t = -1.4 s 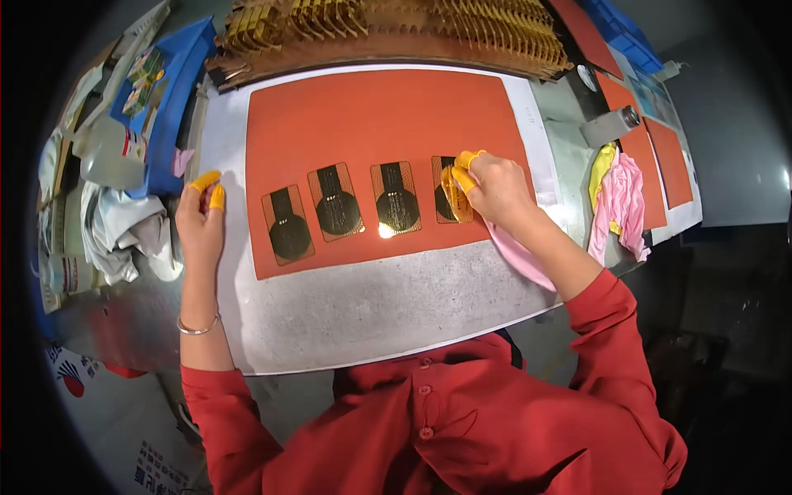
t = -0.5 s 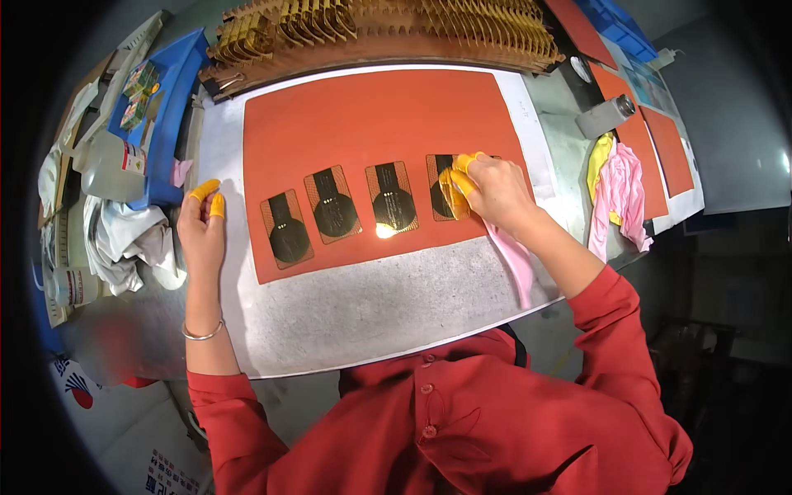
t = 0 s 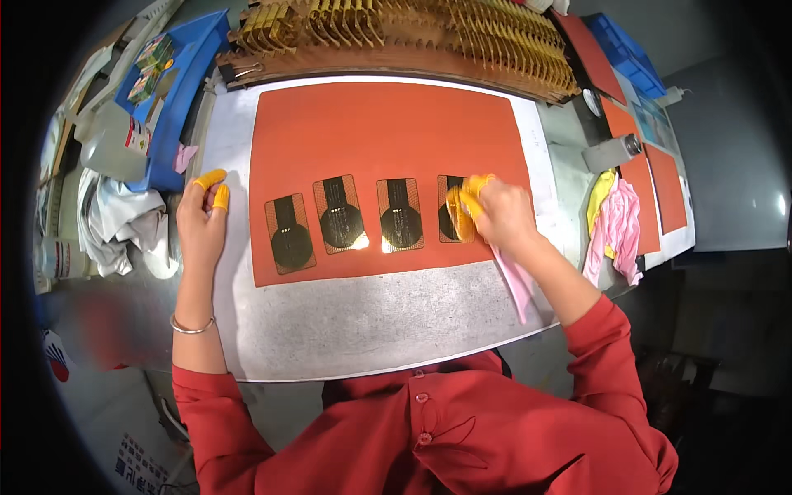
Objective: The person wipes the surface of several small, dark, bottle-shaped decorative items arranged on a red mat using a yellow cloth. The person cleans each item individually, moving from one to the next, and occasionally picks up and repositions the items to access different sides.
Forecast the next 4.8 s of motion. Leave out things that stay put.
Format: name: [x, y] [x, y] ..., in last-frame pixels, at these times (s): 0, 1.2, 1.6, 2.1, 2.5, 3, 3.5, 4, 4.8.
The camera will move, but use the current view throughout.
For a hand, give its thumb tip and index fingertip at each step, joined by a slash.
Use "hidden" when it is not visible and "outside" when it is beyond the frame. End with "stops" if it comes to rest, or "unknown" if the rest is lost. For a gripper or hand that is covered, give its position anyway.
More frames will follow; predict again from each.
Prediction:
small pink wiping cloth: [512, 275] [519, 258] [519, 262] [523, 260] [523, 255] [527, 274] [500, 294] [589, 288] [652, 178]
left hand: [220, 190]/[219, 176] [221, 190]/[221, 178] [220, 190]/[220, 176] [220, 190]/[220, 176] [221, 191]/[221, 178] [223, 194]/[221, 182] [266, 199]/[268, 179] [602, 256]/[595, 235] [574, 312]/[576, 285]
right hand: [468, 194]/[471, 189] [463, 183]/[465, 178] [465, 189]/[465, 183] [471, 185]/[469, 179] [472, 183]/[471, 178] [456, 208]/[459, 200] [484, 242]/[481, 243] [619, 246]/[607, 242] [652, 160]/[648, 158]

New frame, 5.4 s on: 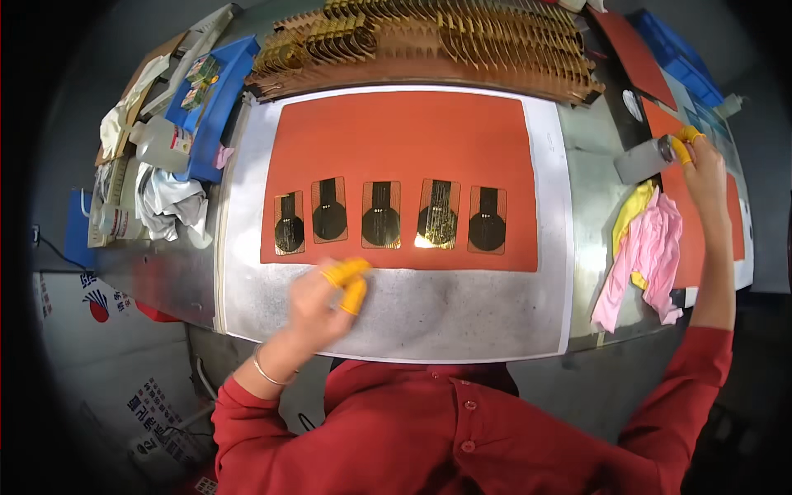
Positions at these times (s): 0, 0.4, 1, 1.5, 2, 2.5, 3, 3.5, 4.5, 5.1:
small pink wiping cloth: [618, 223] [549, 249] [535, 283] [527, 285] [520, 286] [514, 288] [563, 289] [518, 288] [519, 282] [527, 262]
left hand: [360, 283]/[362, 269] [257, 176]/[259, 161] [260, 180]/[263, 168] stops
right hand: [676, 145]/[676, 141] [462, 240]/[469, 228] [458, 283]/[462, 272] [691, 164]/[695, 161] [677, 146]/[683, 143] [498, 240]/[503, 235] [499, 234]/[501, 226] [498, 229]/[499, 220] [497, 221]/[501, 215] [499, 202]/[503, 196]

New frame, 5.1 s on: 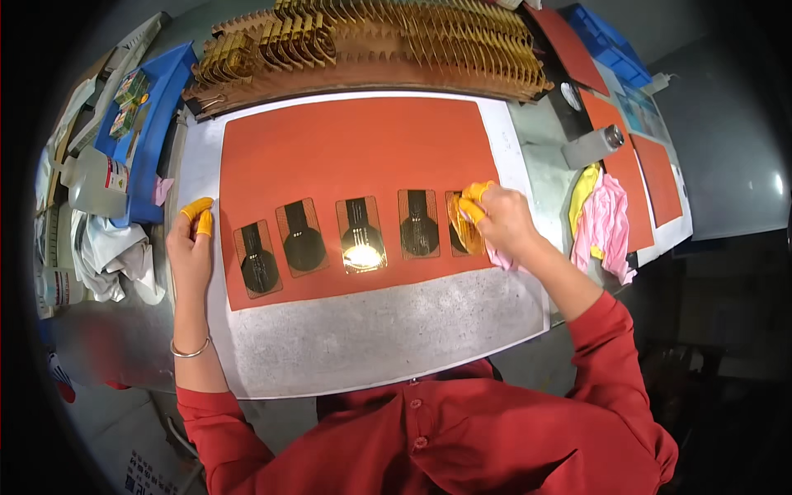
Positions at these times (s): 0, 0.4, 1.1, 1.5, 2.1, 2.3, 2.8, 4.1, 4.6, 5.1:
small pink wiping cloth: [500, 256] [513, 253] [517, 242] [553, 246] [552, 272] [546, 266] [509, 267] hidden [558, 277] [637, 168]
right hand: [465, 204]/[468, 198] [468, 193]/[468, 187] [469, 201]/[469, 196] [476, 240]/[475, 231] [473, 236]/[473, 229] [473, 246]/[472, 238] [467, 221]/[467, 213] [474, 249]/[475, 240] [531, 228]/[533, 220] [619, 128]/[621, 125]

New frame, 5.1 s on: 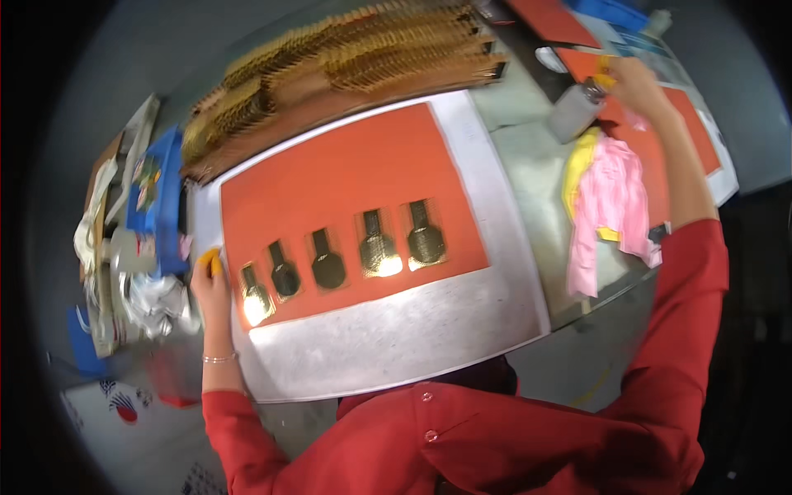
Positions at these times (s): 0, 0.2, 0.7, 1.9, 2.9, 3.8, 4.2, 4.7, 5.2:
small pink wiping cloth: [636, 119] [635, 114] [629, 117] [492, 233] [411, 275] [355, 254] [315, 257] [302, 288] [363, 390]
left hand: [213, 263]/[215, 253] [212, 270]/[214, 259] [215, 265]/[216, 253] [220, 264]/[218, 252] [224, 264]/[223, 252] [231, 261]/[231, 249] stops
right hand: [599, 76]/[602, 73] [597, 73]/[601, 68] [596, 70]/[598, 63] [432, 267]/[431, 260] [350, 254]/[347, 247] [305, 299]/[304, 295] [280, 303]/[276, 296] [266, 280]/[268, 276] [345, 384]/[342, 375]

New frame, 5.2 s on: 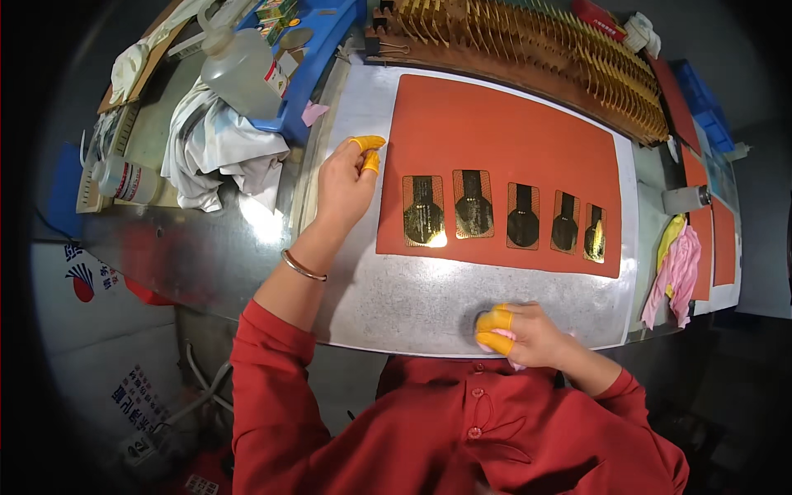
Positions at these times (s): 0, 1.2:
small pink wiping cloth: [507, 350] [555, 345]
left hand: [373, 158]/[380, 142] [511, 165]/[475, 139]
right hand: [483, 341]/[483, 330] [546, 323]/[551, 318]

